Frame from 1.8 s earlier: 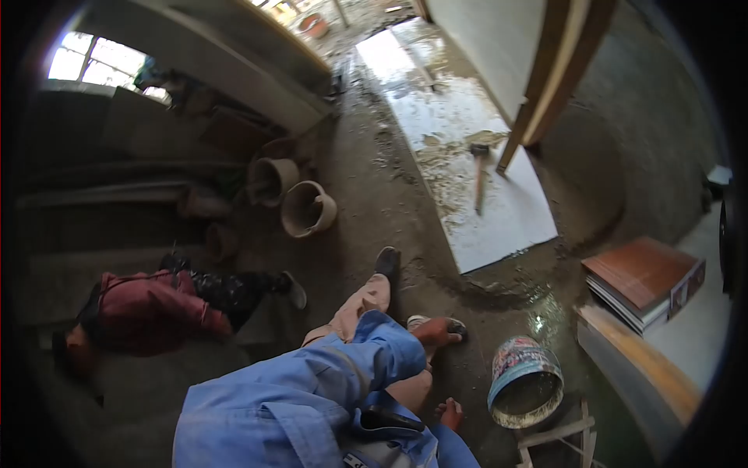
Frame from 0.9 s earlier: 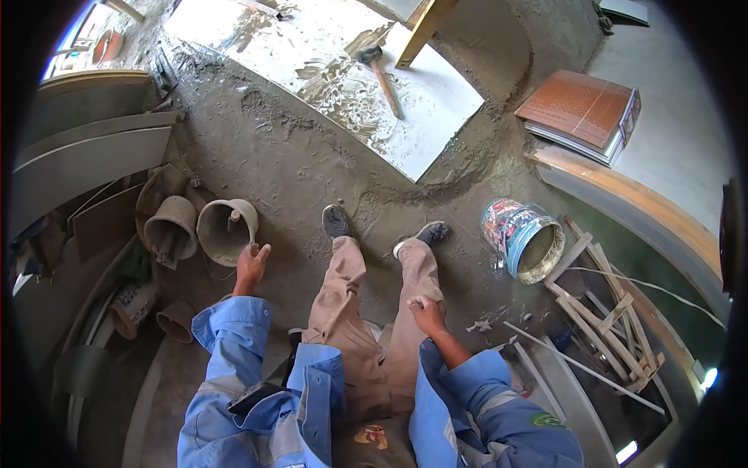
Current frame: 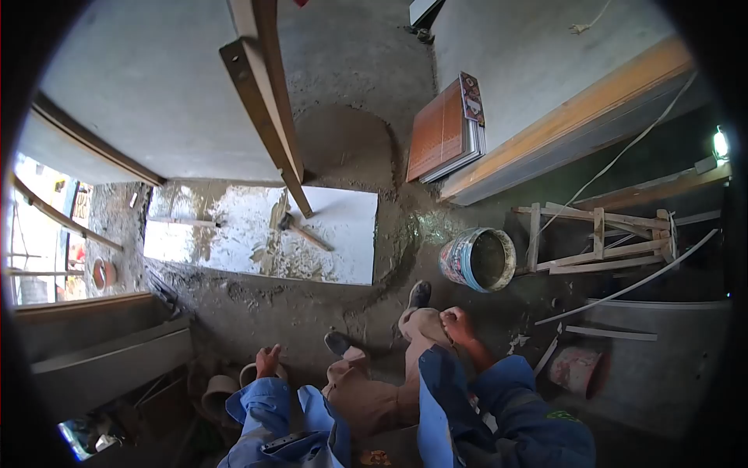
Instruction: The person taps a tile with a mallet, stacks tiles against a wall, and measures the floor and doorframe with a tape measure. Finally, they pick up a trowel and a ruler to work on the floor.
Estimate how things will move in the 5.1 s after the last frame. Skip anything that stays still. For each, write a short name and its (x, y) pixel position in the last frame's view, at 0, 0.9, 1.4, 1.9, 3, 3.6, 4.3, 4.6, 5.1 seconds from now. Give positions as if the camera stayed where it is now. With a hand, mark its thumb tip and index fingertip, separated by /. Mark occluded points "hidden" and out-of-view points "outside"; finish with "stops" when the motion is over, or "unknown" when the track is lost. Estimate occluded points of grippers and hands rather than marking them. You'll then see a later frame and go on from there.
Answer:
left hand: (279, 346)/(272, 350) (282, 54)/(285, 36) (281, 63)/(270, 48) (303, 34)/(287, 34) outside outside outside outside/(345, 3) (395, 13)/(403, 24)
right hand: (442, 314)/(443, 314) (463, 113)/(463, 117) (461, 108)/(461, 113) (442, 58)/(442, 62) outside outside outside outside outside

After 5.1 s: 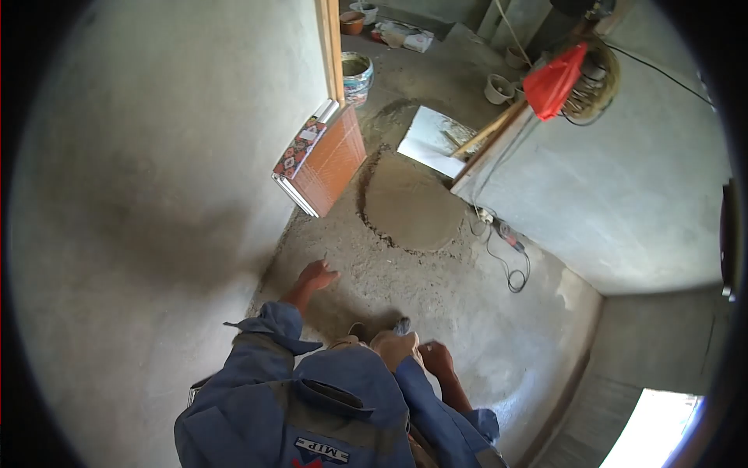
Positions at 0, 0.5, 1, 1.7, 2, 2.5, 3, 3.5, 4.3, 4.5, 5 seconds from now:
red and black patterned cardboard tile packaging: (300, 147) (300, 147) (300, 147) (297, 153) (305, 157) (293, 266) (210, 391) (183, 421) stops
left hand: (339, 274)/(326, 264) (314, 253)/(302, 256) (307, 223)/(296, 228) (281, 253)/(274, 261) (306, 259)/(297, 265) (312, 333)/(312, 342) (327, 439)/(336, 441) (276, 442)/(283, 445) (187, 432)/(188, 433) stops
right hand: (419, 346)/(423, 346) (430, 296)/(432, 299) (385, 191)/(389, 196) (294, 161)/(301, 168) (312, 158)/(307, 163) (306, 262)/(312, 255) (207, 383)/(207, 378) (181, 415)/(178, 413) stops

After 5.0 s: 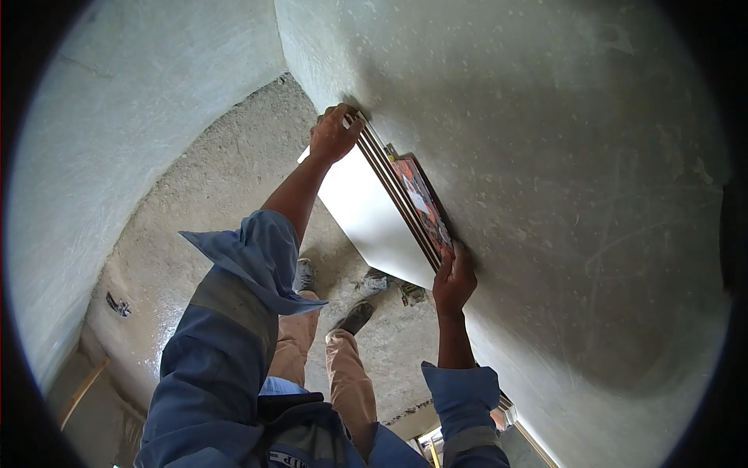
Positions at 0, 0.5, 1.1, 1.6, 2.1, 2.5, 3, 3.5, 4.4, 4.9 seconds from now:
left hand: (361, 123)/(351, 114) (369, 128)/(354, 111) (365, 133)/(348, 114) (363, 132)/(347, 112) (314, 182)/(287, 167) (270, 317)/(246, 306) (366, 369)/(362, 348) (387, 405)/(391, 387) (439, 426)/(444, 414) (461, 424)/(466, 414)
right hand: (448, 250)/(454, 242) (448, 251)/(456, 244) (442, 247)/(448, 240) (443, 252)/(452, 244) (432, 311)/(442, 302) (411, 368)/(413, 360) outside outside outside (383, 457)/(379, 456)

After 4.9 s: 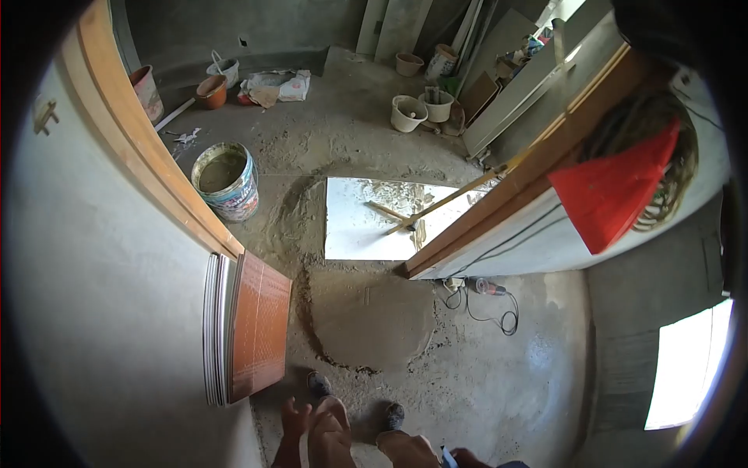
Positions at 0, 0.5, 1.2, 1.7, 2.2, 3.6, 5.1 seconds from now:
bunch of brown-backed tiles: (259, 328) (259, 328) (259, 328) (259, 328) (260, 314) (280, 335) (289, 452)
left hand: (309, 407)/(293, 400) (254, 351)/(238, 331) (259, 319)/(235, 286) (261, 318)/(234, 285) (248, 340)/(225, 329) (250, 392)/(271, 393) outside
right hand: (443, 456)/(444, 457) outside (493, 235)/(497, 243) (498, 212)/(505, 220) (509, 218)/(514, 225) (254, 327)/(270, 320) (270, 426)/(279, 422)

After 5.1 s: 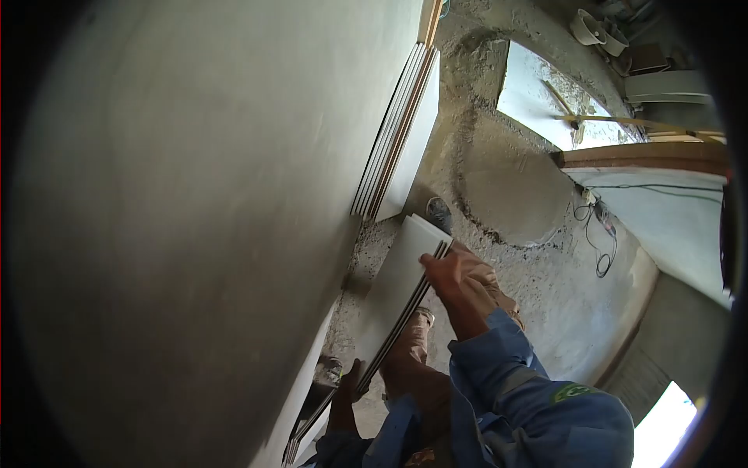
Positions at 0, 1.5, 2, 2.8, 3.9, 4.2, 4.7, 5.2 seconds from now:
bunch of brown-backed tiles: (400, 298) (339, 314) (346, 303) stops
left hand: (355, 359)/(368, 367) (310, 378)/(326, 362) (364, 321)/(354, 314) (458, 138)/(444, 143) outside outside outside (586, 2)/(578, 1)
right hand: (423, 257)/(431, 255) (335, 299)/(354, 284) (504, 246)/(510, 242) (687, 196)/(687, 203) (577, 23)/(576, 30) outside (598, 17)/(595, 21) (608, 57)/(608, 64)

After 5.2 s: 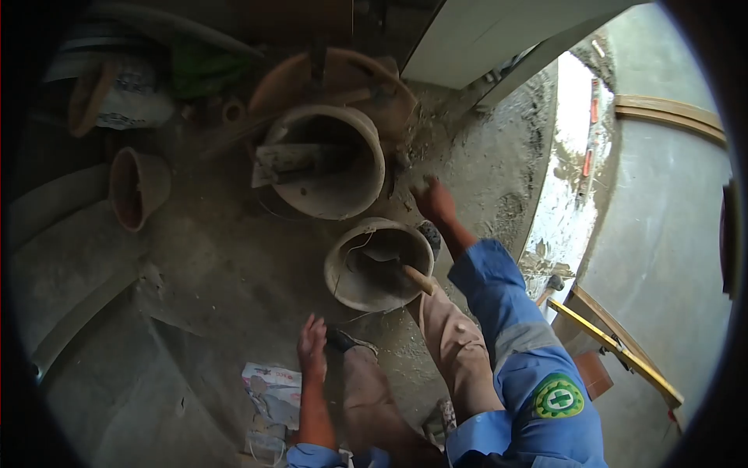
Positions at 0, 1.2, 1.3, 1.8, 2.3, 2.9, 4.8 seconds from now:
small mortar bucket with wooden-handled trowel: (379, 264) (259, 331) (247, 339) (280, 392) (403, 411) (448, 399) (653, 320)
left hand: (318, 329)/(308, 317) (241, 352)/(239, 360) (240, 358)/(237, 364) (264, 432)/(259, 433) outside (479, 429)/(465, 433) (670, 328)/(666, 330)
right hand: (414, 189)/(427, 181) outside outside outside outside outside (579, 412)/(572, 413)

